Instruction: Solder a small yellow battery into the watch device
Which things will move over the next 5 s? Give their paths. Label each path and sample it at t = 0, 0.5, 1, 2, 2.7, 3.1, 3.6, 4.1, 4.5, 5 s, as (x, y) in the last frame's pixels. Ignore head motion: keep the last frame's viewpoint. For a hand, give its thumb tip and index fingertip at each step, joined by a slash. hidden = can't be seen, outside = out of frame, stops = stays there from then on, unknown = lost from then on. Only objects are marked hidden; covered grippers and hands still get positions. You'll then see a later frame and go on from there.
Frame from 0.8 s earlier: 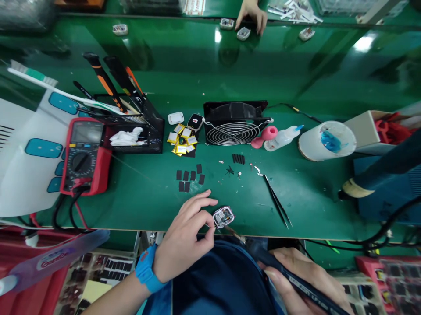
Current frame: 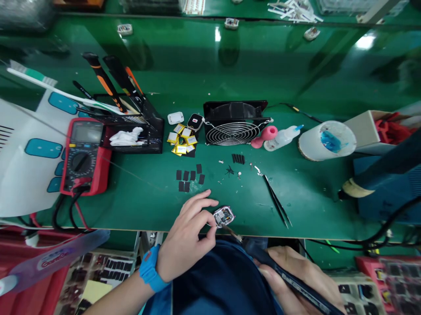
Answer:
soldering iron with dark blue handle: (278, 268) (383, 216) (343, 205) (245, 207) (245, 207) (245, 206) (246, 205) (238, 210) (237, 209) (241, 210)
small yellow battery: hidden (202, 222) (202, 222) (202, 222) (206, 217) (207, 216) hidden hidden hidden (210, 219)
black tweezers: (277, 201) (277, 201) (277, 201) hidden (188, 246) (185, 241) (185, 232) (182, 228) (181, 229) (182, 236)
thin solder wire: (122, 169) (135, 182) (148, 194) stops
left hand: (207, 223)/(212, 231) (177, 198)/(181, 187) (215, 224)/(229, 218) (175, 208)/(179, 205) (208, 236)/(215, 241) (209, 232)/(212, 240) (211, 222)/(210, 231) (208, 223)/(206, 230) (209, 226)/(205, 232) (209, 224)/(208, 233)
right hand: (268, 267)/(264, 255) (354, 201)/(357, 187) (304, 207)/(299, 202) (232, 224)/(230, 230) (230, 222)/(228, 226) (230, 222)/(228, 226) (231, 224)/(229, 228) (226, 225)/(221, 236) (227, 224)/(222, 235) (229, 225)/(224, 235)

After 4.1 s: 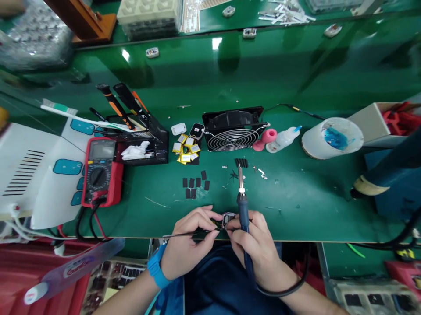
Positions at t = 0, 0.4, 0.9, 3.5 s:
soldering iron with dark blue handle: (244, 214) (243, 214) (247, 214) (286, 262)
black tweezers: (191, 234) (190, 236) (192, 242) (202, 243)
right hand: (234, 230)/(229, 241) (234, 229)/(230, 240) (236, 229)/(232, 240) (277, 259)/(276, 251)

